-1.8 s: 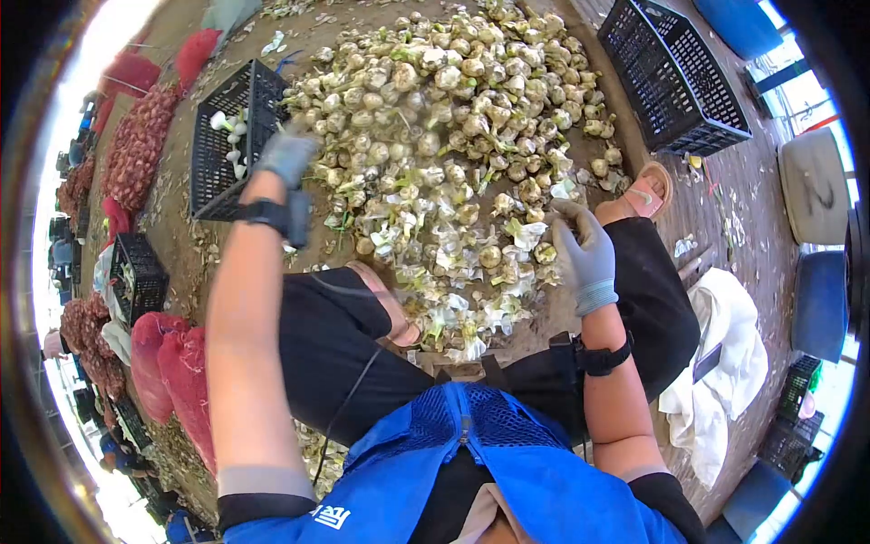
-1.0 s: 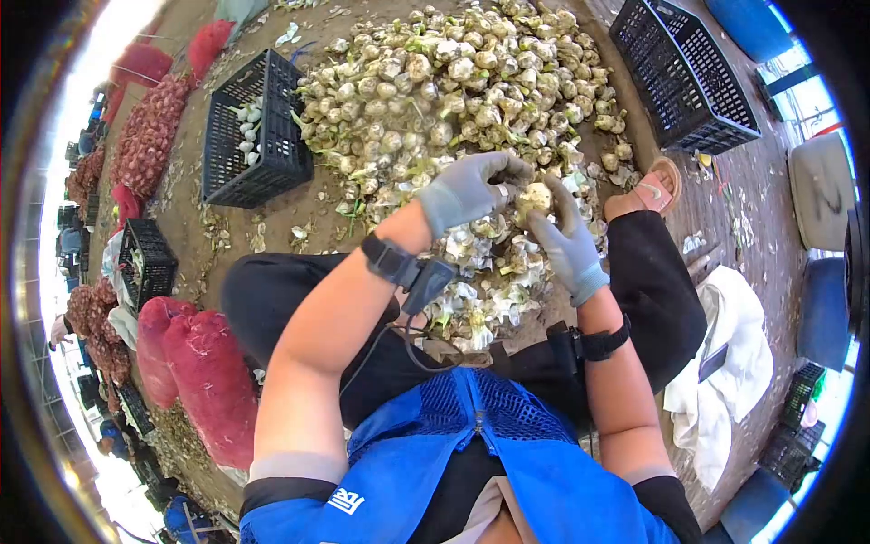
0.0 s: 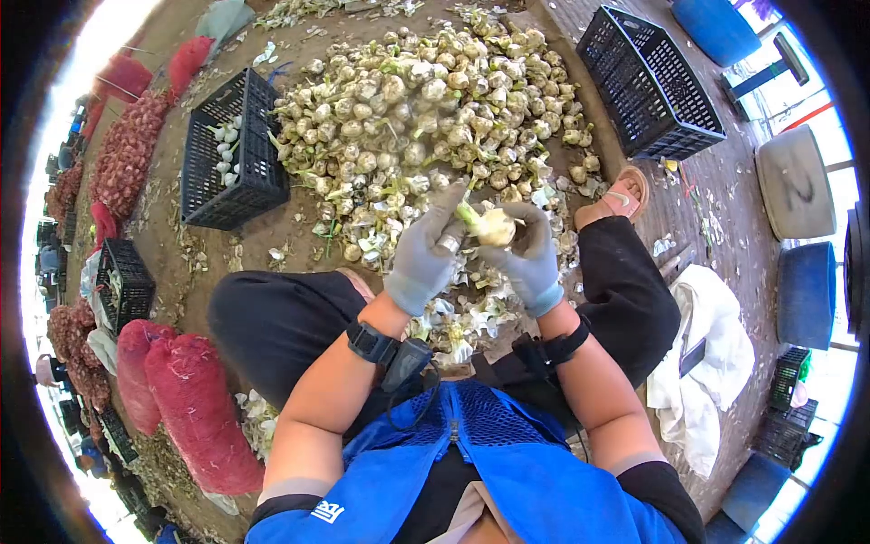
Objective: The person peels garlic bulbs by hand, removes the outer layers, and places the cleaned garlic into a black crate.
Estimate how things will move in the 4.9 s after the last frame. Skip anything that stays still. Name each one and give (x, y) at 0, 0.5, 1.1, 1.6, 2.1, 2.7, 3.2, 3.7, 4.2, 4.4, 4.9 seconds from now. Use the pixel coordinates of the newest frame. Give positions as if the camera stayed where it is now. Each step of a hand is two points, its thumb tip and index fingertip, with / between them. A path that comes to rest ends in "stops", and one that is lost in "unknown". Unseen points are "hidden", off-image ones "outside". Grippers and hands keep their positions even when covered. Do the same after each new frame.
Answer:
garlic bulb with short green stem: (495, 227) (489, 236) (487, 236) (502, 245) (503, 228) (494, 234) (496, 234) (495, 234) (496, 233) (494, 235) (504, 230)
left hand: (456, 227)/(459, 187) (475, 224)/(471, 195) (467, 228)/(471, 199) (466, 261)/(483, 248) (485, 262)/(485, 222) (472, 222)/(474, 202) (476, 229)/(477, 209) (473, 230)/(476, 211) (473, 228)/(478, 210) (474, 229)/(477, 211) (481, 256)/(490, 238)
right hand: (481, 253)/(506, 214) (473, 253)/(506, 229) (475, 252)/(501, 232) (518, 216)/(490, 212) (518, 216)/(502, 204) (477, 254)/(506, 230) (487, 248)/(509, 236) (494, 250)/(500, 243) (496, 249)/(495, 249) (492, 250)/(493, 249) (523, 218)/(508, 208)

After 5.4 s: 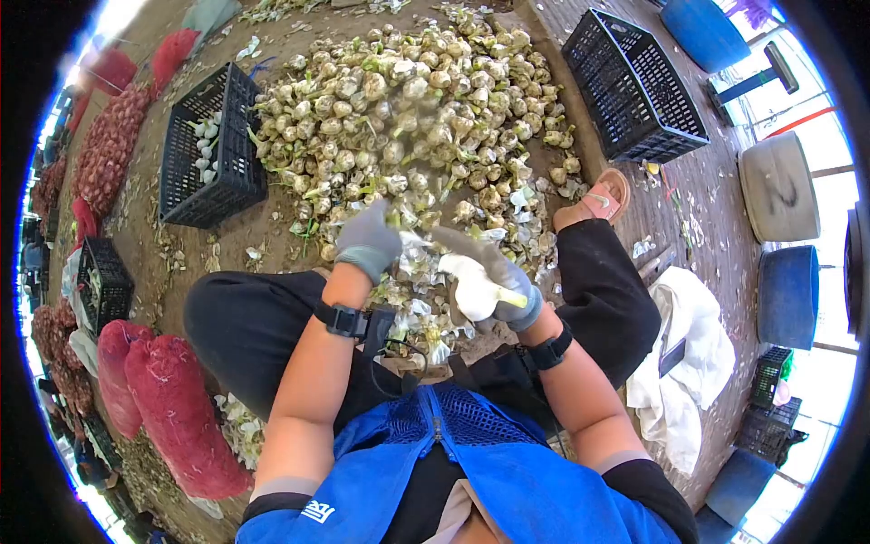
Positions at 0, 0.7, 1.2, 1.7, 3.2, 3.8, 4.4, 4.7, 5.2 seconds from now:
garlic bulb with short green stem: (477, 295) (433, 206) (520, 210) hidden (491, 262) (487, 261) (477, 274) (463, 272) (438, 269)
garlic bulb with ragged skin: hidden hidden hidden hidden (471, 243) (467, 243) (472, 233) (471, 230) (162, 195)
left hand: (391, 227)/(397, 205) (400, 205)/(412, 194) (436, 220)/(441, 203) (397, 202)/(397, 187) (451, 236)/(458, 202) (455, 228)/(455, 204) (440, 235)/(450, 209) (444, 238)/(452, 199) (159, 243)/(149, 223)
right hand: (497, 251)/(439, 239) (514, 233)/(507, 195) (543, 174)/(513, 189) (504, 266)/(512, 244) (466, 256)/(483, 232) (463, 264)/(479, 228) (469, 255)/(479, 211) (463, 257)/(488, 207) (440, 230)/(435, 202)

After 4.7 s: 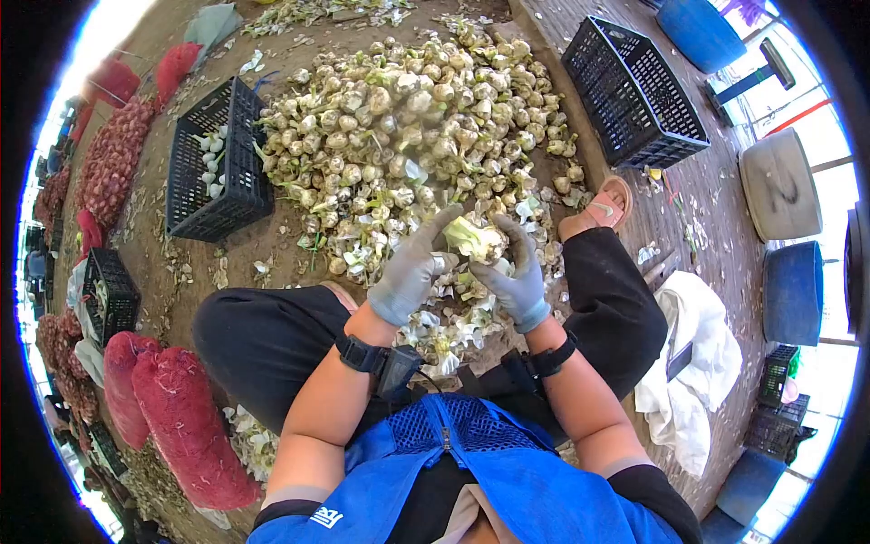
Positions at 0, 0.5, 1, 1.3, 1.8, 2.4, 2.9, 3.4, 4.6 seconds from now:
garlic bulb with short green stem: (483, 278) (476, 261) (463, 282) (459, 277) (385, 274) hidden hidden (453, 220) (376, 205)
garlic bulb with ragged skin: (480, 243) (174, 211) (87, 340) hidden hidden hidden hidden hidden hidden
left hand: (454, 252)/(461, 213) (171, 259)/(161, 239) (99, 348)/(99, 340) (54, 323)/(58, 307) (75, 323)/(60, 292) (286, 262)/(290, 212) (309, 170)/(313, 151) (328, 199)/(326, 173) (315, 254)/(328, 231)
right hand: (473, 270)/(496, 220) (450, 244)/(445, 216) (428, 278)/(424, 265) (425, 274)/(421, 269) (254, 388)/(236, 363) (446, 191)/(446, 179) (447, 207)/(445, 198) (422, 196)/(418, 178) (342, 192)/(326, 204)

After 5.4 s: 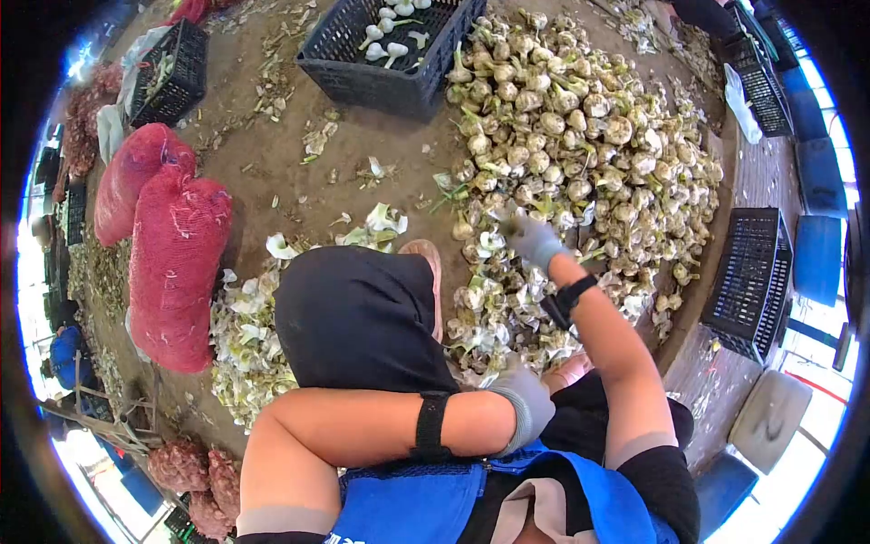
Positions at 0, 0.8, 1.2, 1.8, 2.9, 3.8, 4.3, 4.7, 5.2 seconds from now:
garlic bulb with stubby stem: (506, 224) (586, 278) (649, 326) (664, 335) (646, 380) (642, 313) (636, 310) (657, 315) (649, 317)
left hand: (537, 417)/(535, 408) (566, 341)/(600, 305) (640, 322)/(650, 306) (662, 320)/(670, 289) (602, 295)/(620, 287) (625, 339)/(637, 336) (611, 348)/(634, 339) (635, 321)/(639, 311) (626, 320)/(629, 314)
right hand: (507, 240)/(505, 225) (566, 292)/(571, 262) (643, 344)/(660, 311) (646, 335)/(680, 339) (691, 362)/(650, 318) (637, 328)/(636, 316) (638, 333)/(635, 324) (664, 323)/(660, 324) (656, 340)/(651, 344)

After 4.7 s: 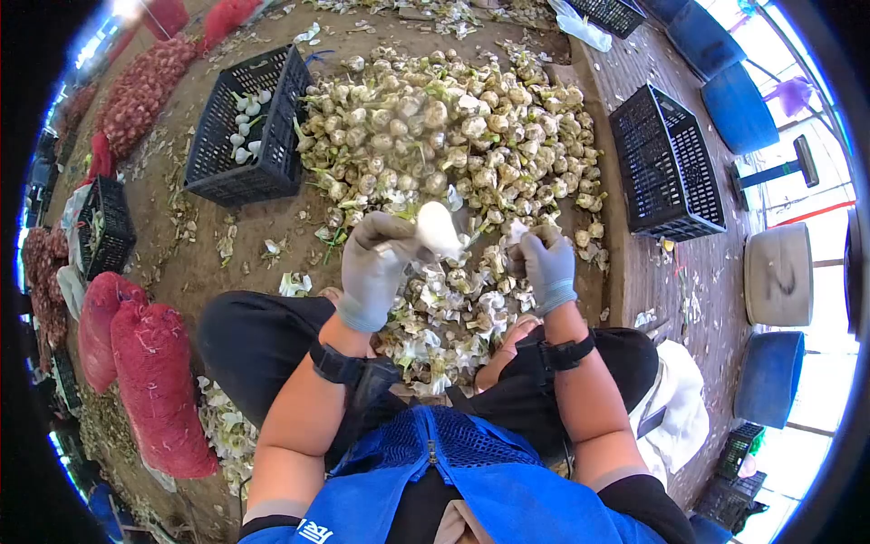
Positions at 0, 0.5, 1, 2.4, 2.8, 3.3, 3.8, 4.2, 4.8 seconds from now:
garlic bulb with stubby stem: (436, 227) (450, 235) (475, 271) (474, 278) (474, 288) (475, 302) (487, 273) (488, 278) (490, 288)
garlic bulb with long green stem: hidden hidden hidden (462, 242) (450, 254) (454, 260) (468, 255) (469, 262) (475, 255)
left hand: (414, 243)/(412, 233) (426, 250)/(424, 244) (447, 281)/(460, 265) (426, 231)/(431, 228) (423, 265)/(424, 230) (425, 253)/(423, 239) (428, 254)/(425, 228) (452, 255)/(455, 239) (438, 275)/(460, 258)
right hand: (518, 240)/(520, 245) (489, 254)/(496, 263) (471, 295)/(473, 242) (467, 246)/(463, 234) (451, 275)/(454, 243) (484, 245)/(448, 277) (459, 273)/(481, 241) (474, 277)/(477, 258) (497, 249)/(470, 242)

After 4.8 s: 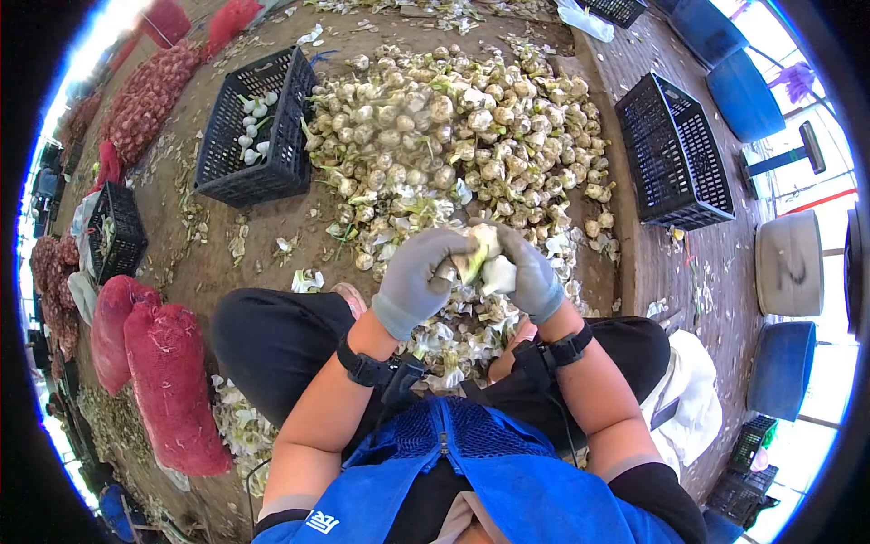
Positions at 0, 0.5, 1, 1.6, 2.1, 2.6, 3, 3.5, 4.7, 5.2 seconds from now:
garlic bulb with stubby stem: (499, 275) (494, 279) (489, 275) (498, 269) (499, 275) (493, 275) (488, 275) (506, 321) hidden hidden
garlic bulb with long green stem: (483, 242) (487, 241) (483, 238) (475, 257) (482, 253) (481, 246) (491, 237) (488, 294) (481, 230) (481, 231)
left hand: (446, 263)/(468, 246) (441, 255)/(455, 231) (428, 254)/(432, 243) (455, 240)/(468, 223) (457, 258)/(465, 224) (460, 275)/(470, 250) (472, 262)/(470, 247) (411, 211)/(413, 196) (468, 258)/(465, 243) (463, 248)/(458, 239)
right hand: (504, 236)/(477, 230) (501, 231)/(467, 237) (490, 244)/(482, 224) (480, 276)/(463, 274) (475, 273)/(486, 258) (496, 234)/(472, 245) (494, 227)/(489, 229) (507, 274)/(470, 270) (502, 245)/(503, 249) (504, 243)/(504, 246)

